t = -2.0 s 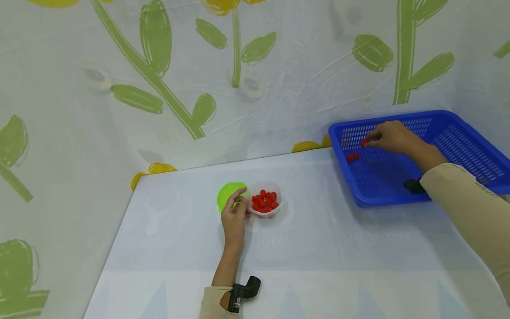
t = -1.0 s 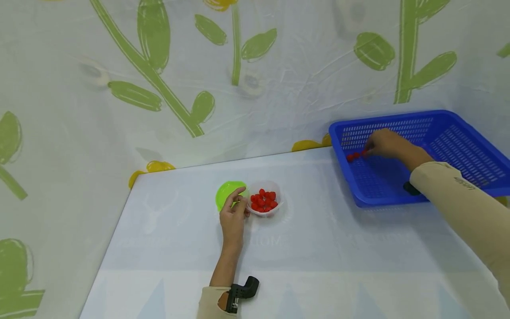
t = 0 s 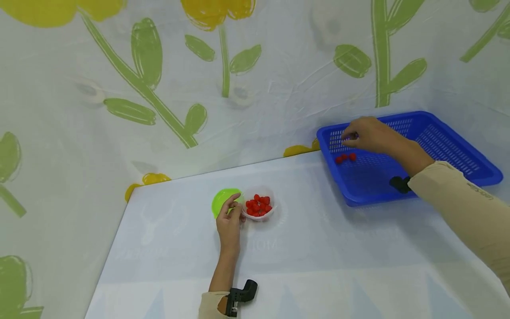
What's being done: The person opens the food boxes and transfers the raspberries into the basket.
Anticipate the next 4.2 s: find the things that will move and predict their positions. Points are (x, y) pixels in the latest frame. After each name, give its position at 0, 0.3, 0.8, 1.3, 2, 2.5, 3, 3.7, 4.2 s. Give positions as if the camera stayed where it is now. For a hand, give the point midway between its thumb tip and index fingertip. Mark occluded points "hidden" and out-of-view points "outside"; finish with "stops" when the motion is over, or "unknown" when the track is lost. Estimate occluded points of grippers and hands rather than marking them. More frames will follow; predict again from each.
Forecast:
red raspberry: hidden hidden hidden hidden (257, 207) (258, 206) (259, 200) (295, 180) (319, 169)
right hand: (342, 145) (322, 159) (288, 184) (267, 199) (257, 210) (256, 209) (260, 202) (297, 188) (323, 176)

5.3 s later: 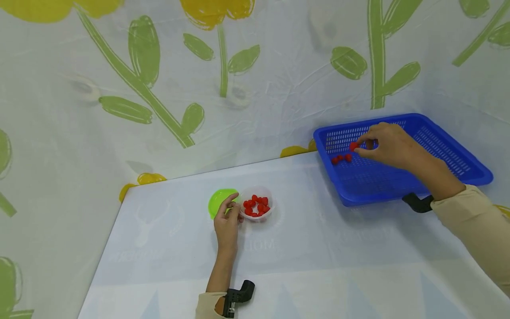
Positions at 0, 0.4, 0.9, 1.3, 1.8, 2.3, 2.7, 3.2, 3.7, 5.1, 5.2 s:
right hand: (357, 152) (359, 143) (357, 142) (354, 144) (356, 151) (356, 151) (352, 145) (340, 143) (321, 153) (264, 198) (262, 200)

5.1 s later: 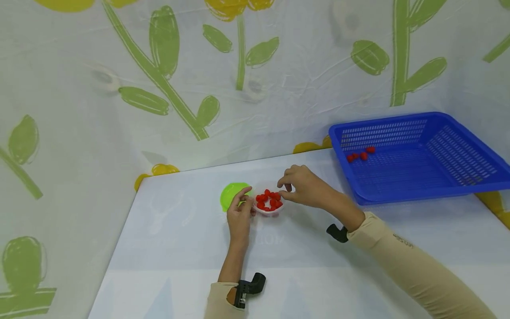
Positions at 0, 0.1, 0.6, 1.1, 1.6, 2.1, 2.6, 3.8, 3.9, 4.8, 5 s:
red raspberry: (272, 196) (272, 196) hidden hidden hidden (266, 197) (271, 188) (332, 160) (335, 158) (369, 141) (374, 138)
right hand: (278, 194) (276, 196) (265, 201) (261, 201) (260, 201) (263, 200) (273, 191) (335, 164) (339, 162) (373, 144) (377, 141)

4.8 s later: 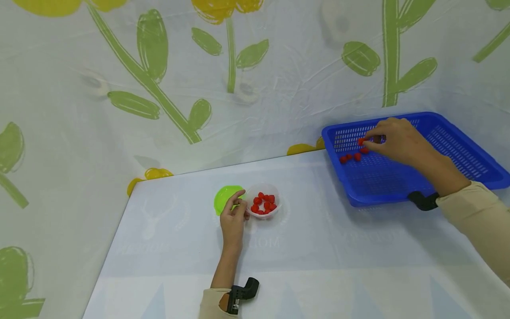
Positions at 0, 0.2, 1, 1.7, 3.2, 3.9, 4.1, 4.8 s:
red raspberry: (361, 142) (365, 139) (376, 130) (376, 132) (372, 149) (370, 153) stops
right hand: (365, 145) (369, 142) (379, 133) (378, 136) (374, 152) (370, 149) (369, 146) (336, 156)

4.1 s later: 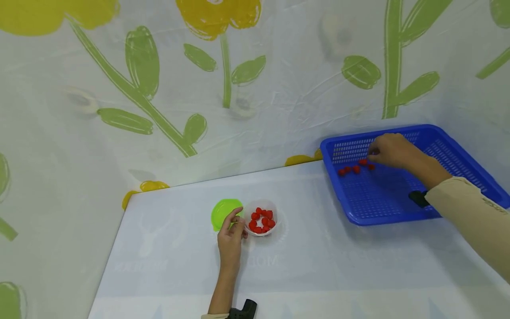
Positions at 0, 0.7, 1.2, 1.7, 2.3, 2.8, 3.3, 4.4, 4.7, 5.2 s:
red raspberry: (258, 210) (258, 210) (258, 210) (258, 210) (258, 210) (258, 211) (258, 210) (305, 187) (323, 177) (348, 171)
right hand: (369, 160) (335, 173) (300, 197) (277, 212) (262, 215) (259, 211) (260, 211) (308, 190) (328, 181) (354, 175)

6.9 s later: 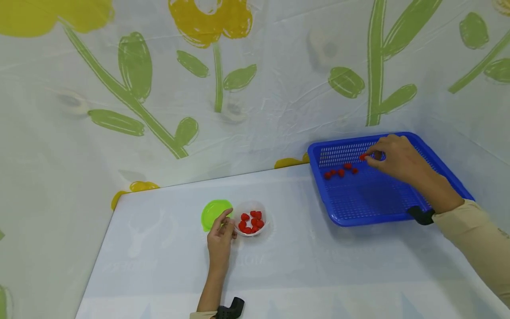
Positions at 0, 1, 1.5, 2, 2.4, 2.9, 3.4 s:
right hand: (367, 160) (363, 157) (361, 164) (362, 166) (360, 161) (345, 163) (327, 175)

